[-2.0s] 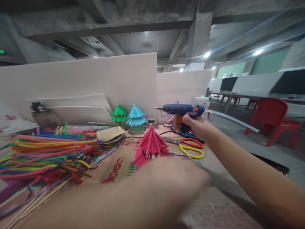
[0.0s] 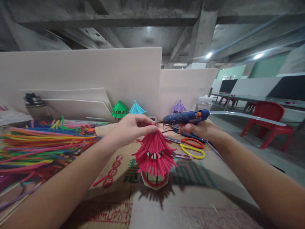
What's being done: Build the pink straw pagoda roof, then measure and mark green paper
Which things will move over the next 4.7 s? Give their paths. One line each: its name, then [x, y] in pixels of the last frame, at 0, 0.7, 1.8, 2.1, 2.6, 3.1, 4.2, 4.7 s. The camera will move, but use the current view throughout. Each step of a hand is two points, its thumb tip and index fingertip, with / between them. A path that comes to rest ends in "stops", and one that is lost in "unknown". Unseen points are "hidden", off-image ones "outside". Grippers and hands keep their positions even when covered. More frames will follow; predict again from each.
blue hot glue gun: [185, 118] [184, 119] [185, 119] [184, 119] [186, 118] [186, 119] [185, 120] [176, 117]
left hand: [159, 127]/[155, 130] [159, 128]/[155, 130] [157, 133]/[155, 132] [158, 133]/[155, 133] [159, 130]/[152, 131] [162, 131]/[152, 132] [145, 125]/[144, 128] unknown
right hand: [180, 127]/[181, 129] [180, 127]/[180, 129] [180, 127]/[180, 129] [180, 129]/[180, 130] [182, 127]/[186, 134] [181, 129]/[185, 135] [180, 130]/[184, 133] [170, 120]/[169, 126]

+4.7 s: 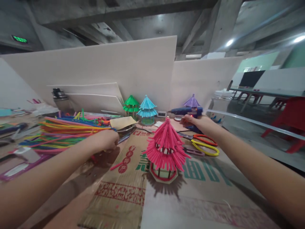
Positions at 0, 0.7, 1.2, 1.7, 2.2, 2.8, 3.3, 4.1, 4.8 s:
blue hot glue gun: [189, 112] [172, 120] [172, 120] [172, 121] [175, 120] [175, 120] hidden hidden hidden
small pink bead: hidden hidden [153, 108] [162, 111] [165, 112] [167, 116] [168, 119] hidden hidden
right hand: [182, 115]/[181, 122] [169, 124]/[170, 122] unknown

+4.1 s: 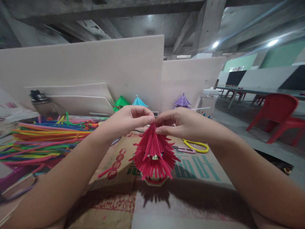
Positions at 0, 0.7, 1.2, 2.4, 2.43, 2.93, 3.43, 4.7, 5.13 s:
pink straw pagoda: [155, 156] [155, 157] [155, 156] [154, 157] [154, 157] [154, 156] [154, 156] [152, 130] [153, 130]
small pink bead: hidden hidden hidden [154, 121] [154, 121] [155, 119] [154, 120] [152, 106] [153, 106]
left hand: [155, 119]/[154, 123] [155, 122]/[153, 125] [154, 120]/[155, 122] [156, 122]/[153, 124] [156, 122]/[153, 124] [153, 119]/[155, 120] [147, 107]/[143, 114] unknown
right hand: [157, 131]/[152, 134] [157, 132]/[153, 133] [156, 130]/[153, 132] [156, 131]/[153, 133] [156, 131]/[154, 134] [156, 129]/[153, 131] [158, 121]/[159, 124] [162, 139]/[157, 138] [166, 136]/[162, 134]

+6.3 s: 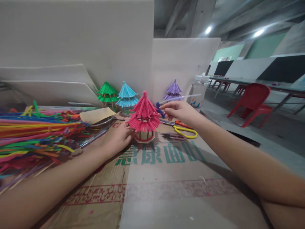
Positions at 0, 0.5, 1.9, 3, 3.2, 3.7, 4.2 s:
small pink bead: [144, 92] [143, 95] hidden [151, 93] [151, 95] [149, 94] [141, 91]
right hand: [163, 109]/[160, 110] [160, 108]/[162, 112] [171, 98]/[174, 106] [154, 128]/[154, 126] [154, 126]/[154, 128] [154, 125]/[151, 126] [164, 108]/[166, 110]

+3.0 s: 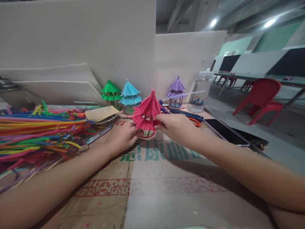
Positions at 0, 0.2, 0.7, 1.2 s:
small pink bead: [153, 91] [154, 92] [152, 91] [143, 89]
right hand: [157, 125]/[157, 124] [157, 123]/[158, 125] [157, 122]/[154, 123] [168, 105]/[170, 107]

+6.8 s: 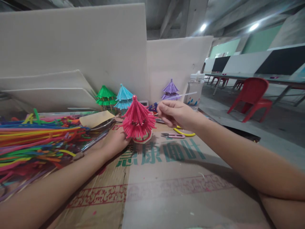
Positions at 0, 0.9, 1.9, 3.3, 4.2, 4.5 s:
pink straw pagoda: [139, 121] [139, 120] [133, 113] stops
left hand: [132, 134]/[135, 130] [135, 134]/[138, 132] [126, 140]/[119, 149] [137, 137]/[140, 137] [140, 135]/[141, 133] [139, 133]/[145, 137]
right hand: [156, 105]/[161, 116] [192, 83]/[193, 100] [159, 98]/[149, 107] [147, 113]/[134, 122] [139, 140]/[140, 142] [142, 134]/[138, 135]

